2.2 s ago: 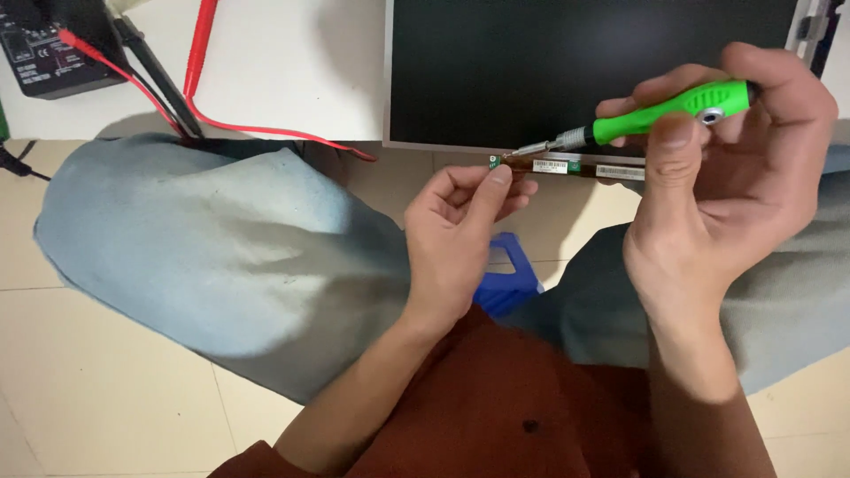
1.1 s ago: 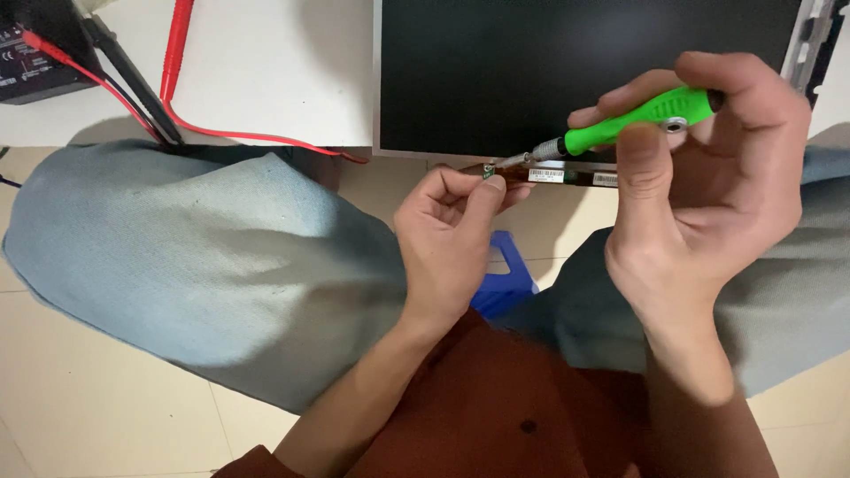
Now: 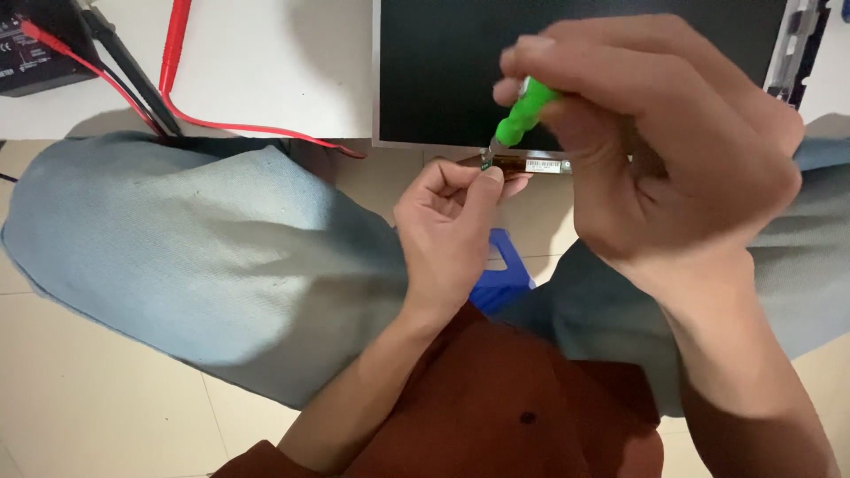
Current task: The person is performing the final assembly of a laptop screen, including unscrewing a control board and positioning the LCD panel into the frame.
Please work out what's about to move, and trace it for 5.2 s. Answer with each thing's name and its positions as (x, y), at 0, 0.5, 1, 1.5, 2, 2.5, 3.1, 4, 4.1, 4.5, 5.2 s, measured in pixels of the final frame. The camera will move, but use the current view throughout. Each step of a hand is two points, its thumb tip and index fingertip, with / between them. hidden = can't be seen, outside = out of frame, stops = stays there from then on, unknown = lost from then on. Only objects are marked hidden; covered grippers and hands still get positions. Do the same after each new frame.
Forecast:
green precision screwdriver: (523, 113) (566, 115) (541, 138) (531, 135) (549, 106) (544, 107) (518, 119) (545, 129) (549, 128) (546, 125) (543, 144)
laptop LCD panel with control board: (478, 64) (499, 65) (615, 32) (445, 74) (469, 74) (481, 74) (469, 79) (467, 80) (472, 79) (467, 81) (475, 79)
right hand: (552, 93)/(529, 63) (483, 100)/(554, 91) (550, 129)/(506, 57) (548, 140)/(506, 88) (496, 119)/(536, 67) (492, 97)/(557, 71) (544, 88)/(521, 71) (516, 121)/(528, 103) (505, 133)/(535, 109) (534, 108)/(527, 94) (495, 127)/(536, 133)

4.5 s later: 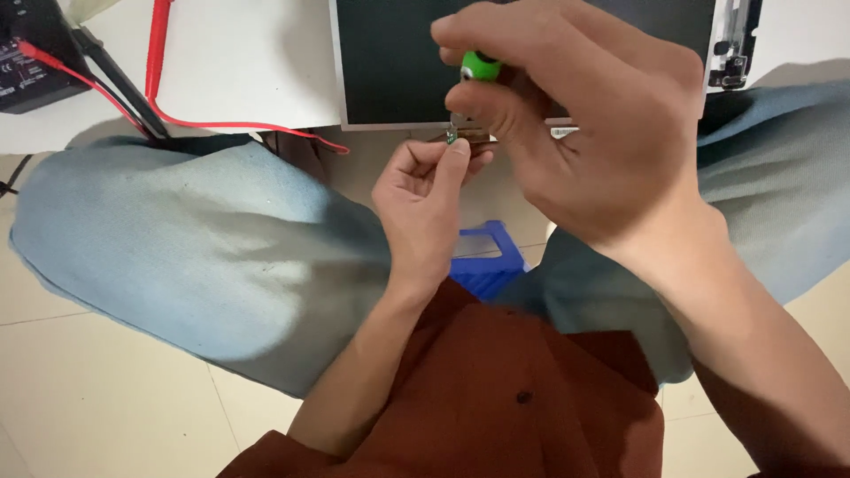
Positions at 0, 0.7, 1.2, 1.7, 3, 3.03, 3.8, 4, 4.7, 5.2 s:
green precision screwdriver: (477, 68) (476, 87) (534, 70) (635, 209) (656, 168) (656, 167) (660, 165) (666, 165) (657, 161) (653, 160)
laptop LCD panel with control board: (425, 56) (431, 53) (484, 38) (533, 37) (532, 26) (532, 25) (531, 22) (527, 23) (504, 22) (494, 22)
left hand: (460, 144)/(455, 159) (460, 143)/(457, 161) (461, 143)/(458, 155) (492, 136)/(497, 139) (591, 140)/(576, 122) (591, 139)/(576, 121) (585, 142)/(570, 123) (570, 158)/(559, 134) (561, 163)/(547, 126) (565, 157)/(562, 114)
right hand: (465, 54)/(453, 38) (432, 77)/(466, 74) (572, 12)/outside (641, 160)/(623, 153) (620, 144)/(610, 144) (620, 143)/(610, 143) (621, 137)/(611, 149) (618, 138)/(613, 160) (609, 133)/(603, 156) (609, 129)/(597, 152)

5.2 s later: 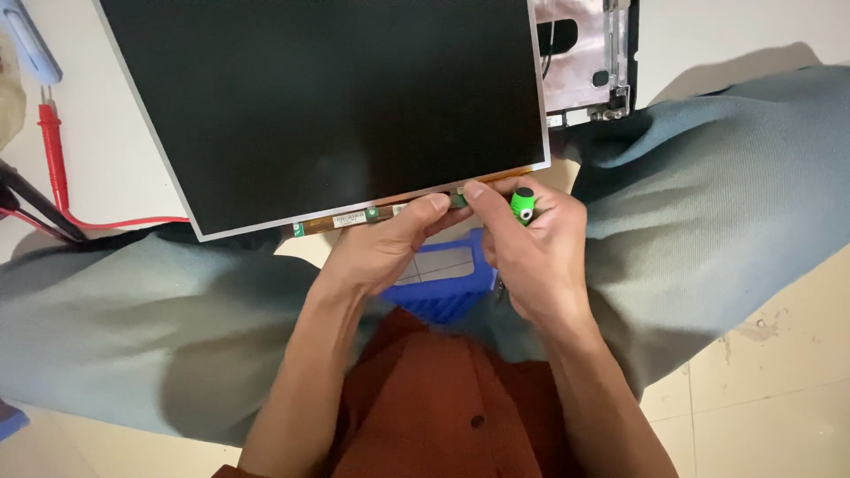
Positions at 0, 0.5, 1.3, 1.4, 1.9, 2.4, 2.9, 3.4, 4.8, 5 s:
green precision screwdriver: (522, 210) (521, 220) (505, 224) (503, 222) (538, 234) (538, 255) (533, 236) (506, 249) (674, 379) hidden
laptop LCD panel with control board: (339, 93) (338, 93) (342, 91) (339, 93) (327, 98) (324, 116) (340, 112) (345, 107) hidden hidden
left hand: (454, 204)/(455, 155) (452, 213)/(437, 177) (428, 182)/(422, 153) (425, 182)/(421, 155) (432, 181)/(427, 159) (405, 213)/(430, 212) (420, 217)/(436, 196) (419, 219)/(433, 199) unknown
right hand: (472, 183)/(464, 208) (476, 195)/(466, 194) (460, 199)/(458, 191) (459, 199)/(459, 192) (493, 204)/(506, 184) (482, 218)/(475, 212) (481, 197)/(475, 222) (465, 206)/(473, 229) unknown

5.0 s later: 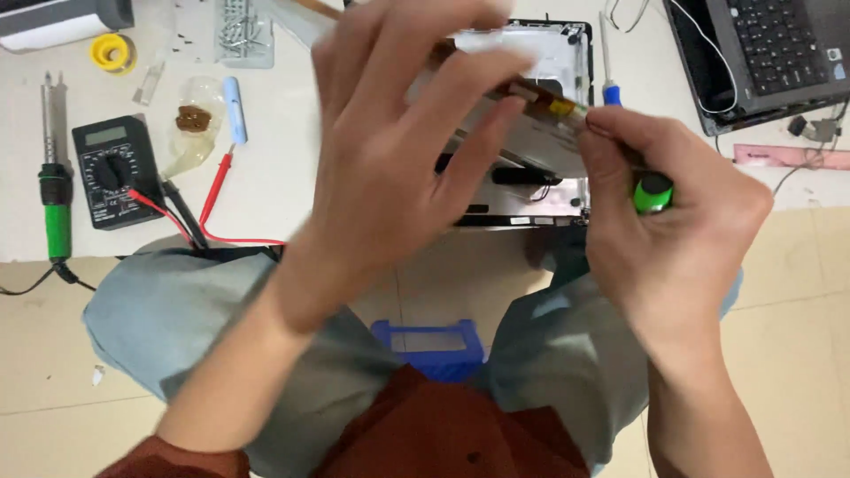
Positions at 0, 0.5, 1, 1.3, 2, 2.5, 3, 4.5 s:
green precision screwdriver: (651, 197) (735, 103) (738, 72) (710, 84) (667, 84) (709, 69) (675, 82) hidden
laptop LCD panel with control board: (531, 130) (546, 103) (546, 82) (536, 80) (463, 46) (458, 43) (443, 40) (416, 200)
left hand: (513, 89)/(525, 67) (570, 15)/(577, 17) outside outside outside outside outside (359, 291)/(378, 286)
right hand: (599, 128)/(596, 119) (621, 48)/(624, 27) (632, 16)/(634, 12) (638, 10)/(627, 6) (607, 8)/outside (621, 22)/outside (617, 6)/outside (453, 313)/(438, 314)

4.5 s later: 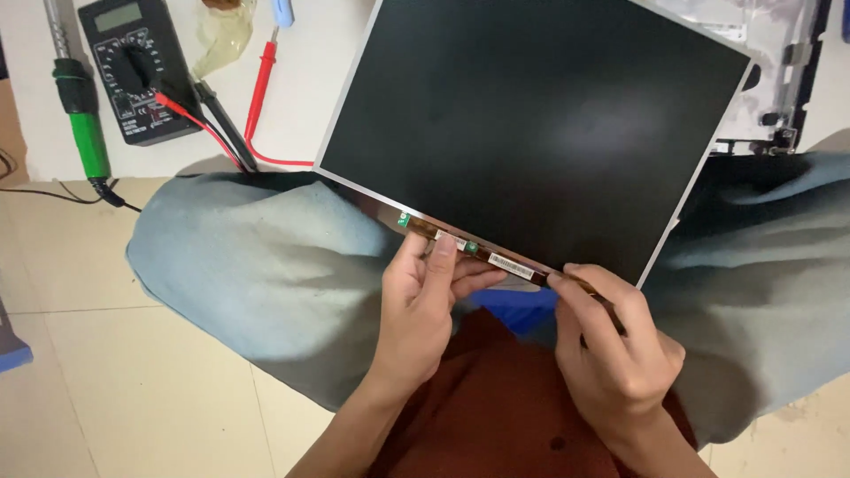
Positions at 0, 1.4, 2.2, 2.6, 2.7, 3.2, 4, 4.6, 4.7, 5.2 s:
green precision screwdriver: hidden (653, 333) (655, 284) (692, 287) (701, 286) (675, 334) hidden hidden hidden hidden
laptop LCD panel with control board: (538, 113) (536, 111) (535, 110) (566, 80) (573, 66) outside hidden (704, 64) (713, 50) outside
left hand: (450, 240)/(472, 233) (454, 241)/(467, 221) (460, 230)/(464, 228) (504, 240)/(492, 261) (507, 241)/(490, 269) (187, 291)/(135, 286) (446, 340)/(541, 300) (454, 21)/(477, 3) outside/(495, 18) outside
right hand: (574, 276)/(554, 276) (613, 279)/(607, 275) (613, 254)/(609, 238) (646, 256)/(638, 244) (653, 255)/(646, 256) (620, 295)/(589, 271) unknown

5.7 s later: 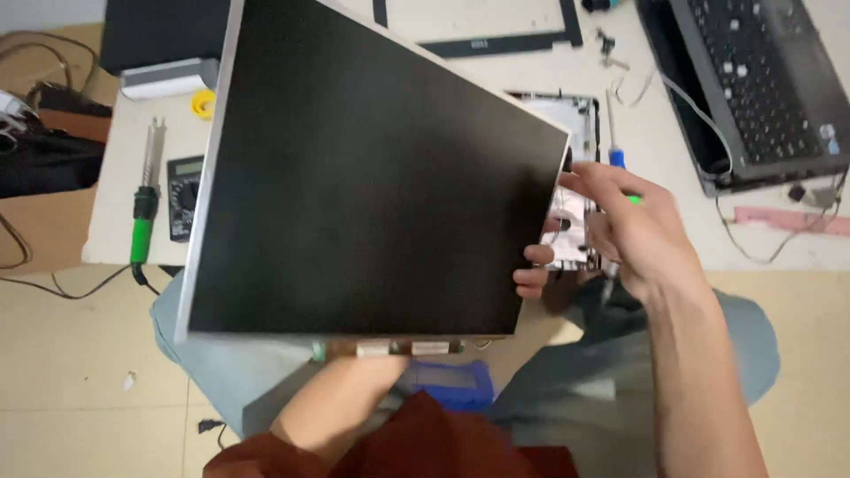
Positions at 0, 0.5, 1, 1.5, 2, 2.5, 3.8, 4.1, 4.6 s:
green precision screwdriver: (627, 212) (664, 245) (655, 161) (616, 129) (616, 136) (607, 139) (646, 162) (772, 141) (739, 141)
laptop LCD panel with control board: (379, 193) (478, 243) (502, 190) (487, 164) (488, 165) (488, 165) (496, 164) stops
left hand: (378, 390)/(392, 361) (327, 277)/(368, 272) (384, 186)/(386, 171) (387, 166)/(380, 181) (389, 177)/(384, 159) (394, 185)/(388, 154) (437, 223)/(406, 154) (467, 233)/(453, 166) (460, 240)/(446, 170)
right hand: (585, 163)/(564, 182) (626, 220)/(638, 241) (612, 144)/(617, 159) (583, 120)/(600, 136) (587, 124)/(589, 137) (592, 126)/(596, 141) (619, 155)/(620, 146) (742, 125)/(738, 112) (784, 110)/(754, 120)

